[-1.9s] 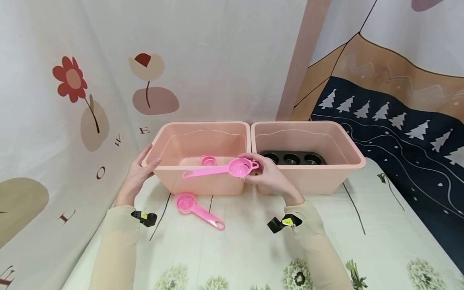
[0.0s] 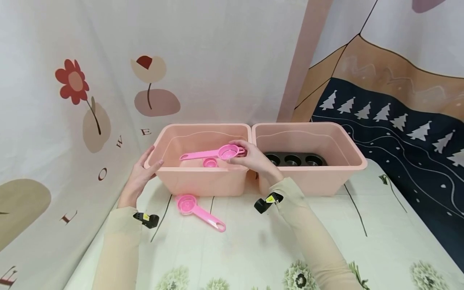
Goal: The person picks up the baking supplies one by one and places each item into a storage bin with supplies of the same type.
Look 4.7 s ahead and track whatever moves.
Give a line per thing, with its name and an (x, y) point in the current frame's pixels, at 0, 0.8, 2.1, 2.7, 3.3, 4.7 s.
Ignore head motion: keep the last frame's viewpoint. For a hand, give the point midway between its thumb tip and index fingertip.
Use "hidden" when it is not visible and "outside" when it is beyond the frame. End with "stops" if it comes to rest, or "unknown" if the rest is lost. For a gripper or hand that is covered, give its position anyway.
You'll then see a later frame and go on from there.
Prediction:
pink plastic egg separator: (213, 153) (212, 149) (203, 125) (208, 120) (208, 135) (210, 132)
right hand: (222, 152) (221, 149) (209, 124) (214, 121) (212, 132) (214, 129)

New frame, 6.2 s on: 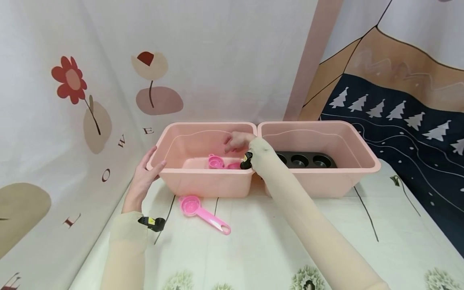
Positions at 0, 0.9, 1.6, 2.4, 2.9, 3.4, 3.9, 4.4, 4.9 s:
right hand: (217, 148) (210, 131) (206, 138) (205, 151) (206, 160) (210, 167) (211, 177) (213, 187) (214, 199)

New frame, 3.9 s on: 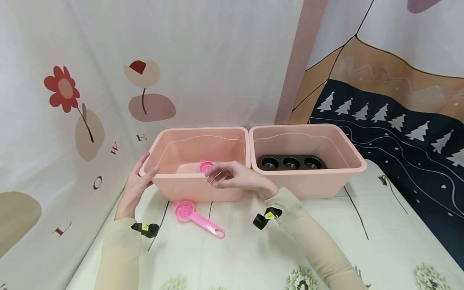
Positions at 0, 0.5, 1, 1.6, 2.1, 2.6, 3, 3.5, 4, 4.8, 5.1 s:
pink plastic egg separator: (198, 219) (198, 219) (198, 219) (198, 219) (198, 219) (198, 219) (197, 220) (197, 220) (197, 220) (205, 215) (206, 213)
right hand: (203, 182) (206, 192) (208, 203) (206, 213) (204, 221) (201, 224) (198, 227) (197, 227) (201, 224) (209, 218) (209, 217)

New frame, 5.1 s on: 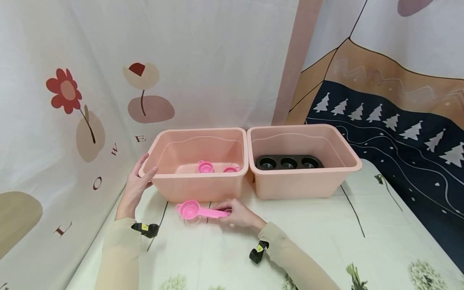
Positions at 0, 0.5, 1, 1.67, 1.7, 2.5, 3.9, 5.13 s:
pink plastic egg separator: (204, 212) (207, 209) (207, 205) (205, 204) (205, 203) (200, 191) (199, 165) (199, 161)
right hand: (208, 216) (214, 213) (213, 209) (211, 204) (211, 204) (207, 191) (206, 166) (204, 161)

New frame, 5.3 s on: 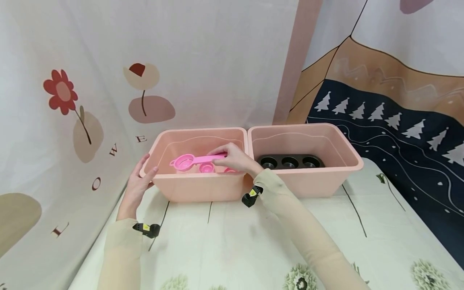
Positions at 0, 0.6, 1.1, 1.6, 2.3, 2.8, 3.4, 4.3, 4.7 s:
pink plastic egg separator: (199, 160) (194, 160) (196, 161) (197, 166) (200, 170) hidden hidden hidden hidden
right hand: (204, 160) (198, 159) (198, 160) (198, 164) (198, 170) (202, 173) (199, 164) (206, 157) (212, 158)

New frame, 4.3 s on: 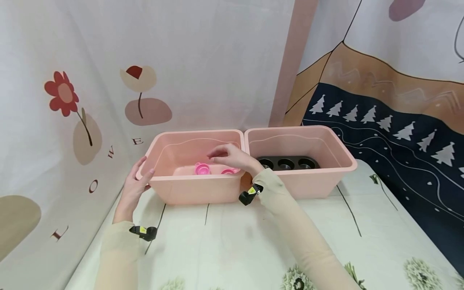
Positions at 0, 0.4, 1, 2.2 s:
right hand: (203, 159) (210, 159) (221, 163) (241, 173)

